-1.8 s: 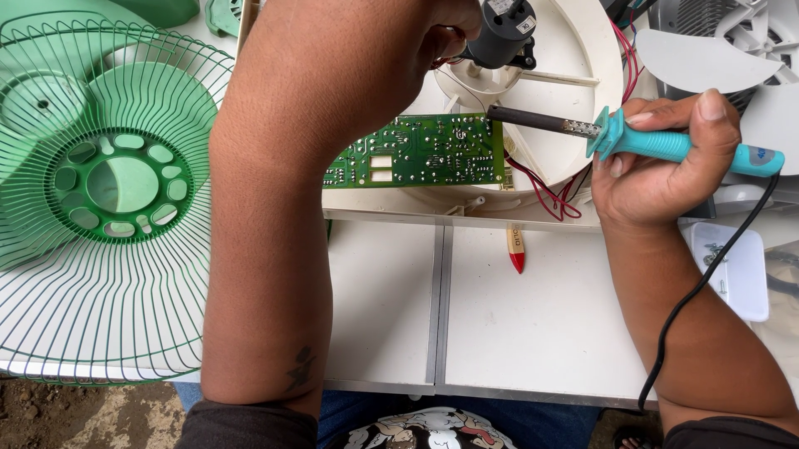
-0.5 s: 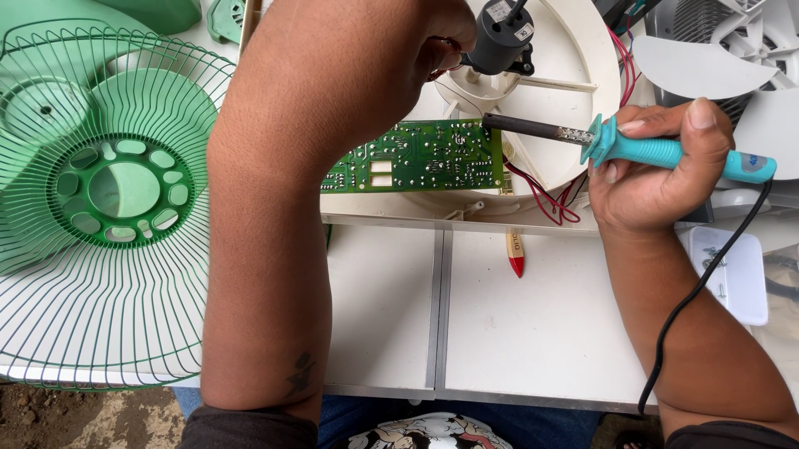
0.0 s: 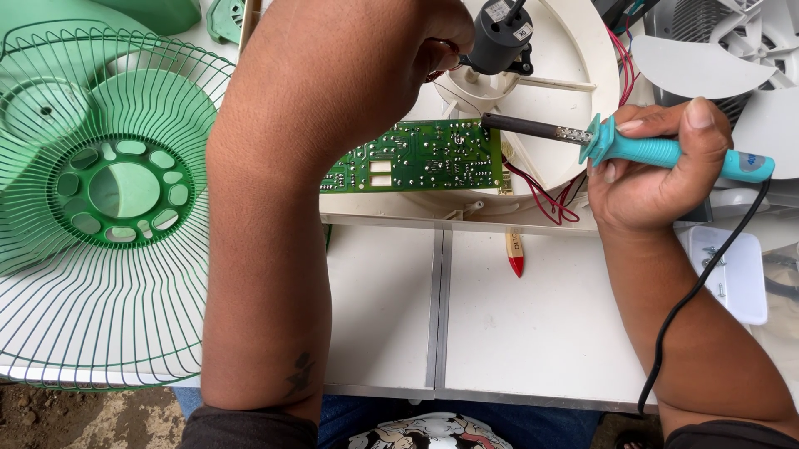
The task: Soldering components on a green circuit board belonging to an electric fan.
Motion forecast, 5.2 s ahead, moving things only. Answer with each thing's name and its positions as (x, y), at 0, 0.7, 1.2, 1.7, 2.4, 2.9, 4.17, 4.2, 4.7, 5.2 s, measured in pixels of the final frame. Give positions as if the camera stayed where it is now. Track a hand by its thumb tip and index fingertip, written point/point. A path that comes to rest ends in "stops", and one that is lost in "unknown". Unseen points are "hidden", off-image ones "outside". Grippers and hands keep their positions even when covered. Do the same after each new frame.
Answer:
thin solder wire: (449, 84) (449, 85) (449, 85) (449, 85) (448, 86) (448, 85) (437, 87) stops
left hand: (413, 46)/(414, 71) (401, 56)/(401, 77) (406, 50)/(402, 75) (406, 50)/(402, 75) (404, 49)/(395, 74) (400, 57)/(397, 76) (382, 58)/(391, 73) (381, 59)/(391, 73) (382, 55)/(389, 70) (389, 52)/(395, 73)

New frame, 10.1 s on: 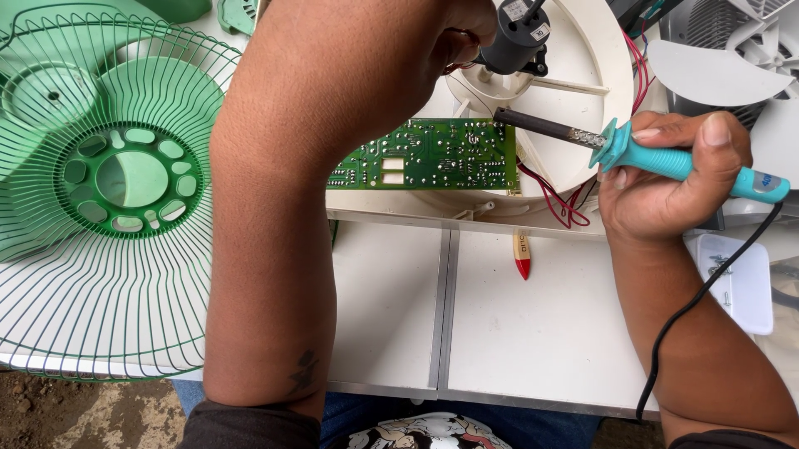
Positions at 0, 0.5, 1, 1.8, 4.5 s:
left hand: (409, 48)/(412, 65) (396, 57)/(401, 59) (394, 57)/(403, 62) (399, 52)/(400, 64) (402, 51)/(408, 62)

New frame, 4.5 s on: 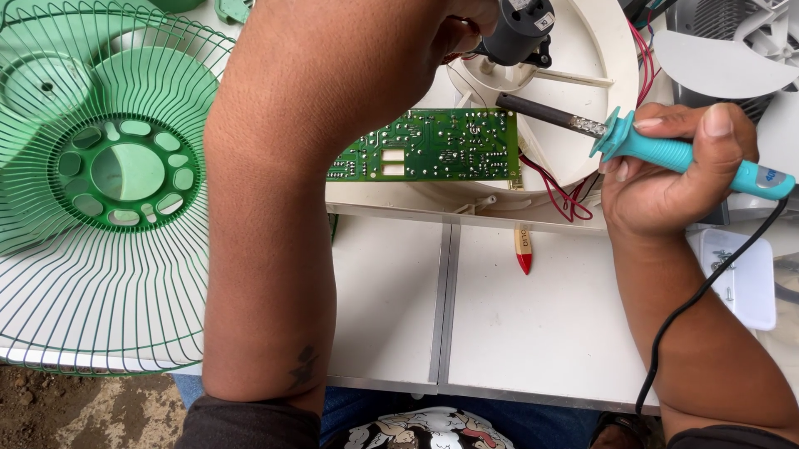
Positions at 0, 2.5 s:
turquoise soldering iron: (640, 143) (628, 163)
right hand: (718, 117)/(655, 140) (701, 141)/(650, 161)

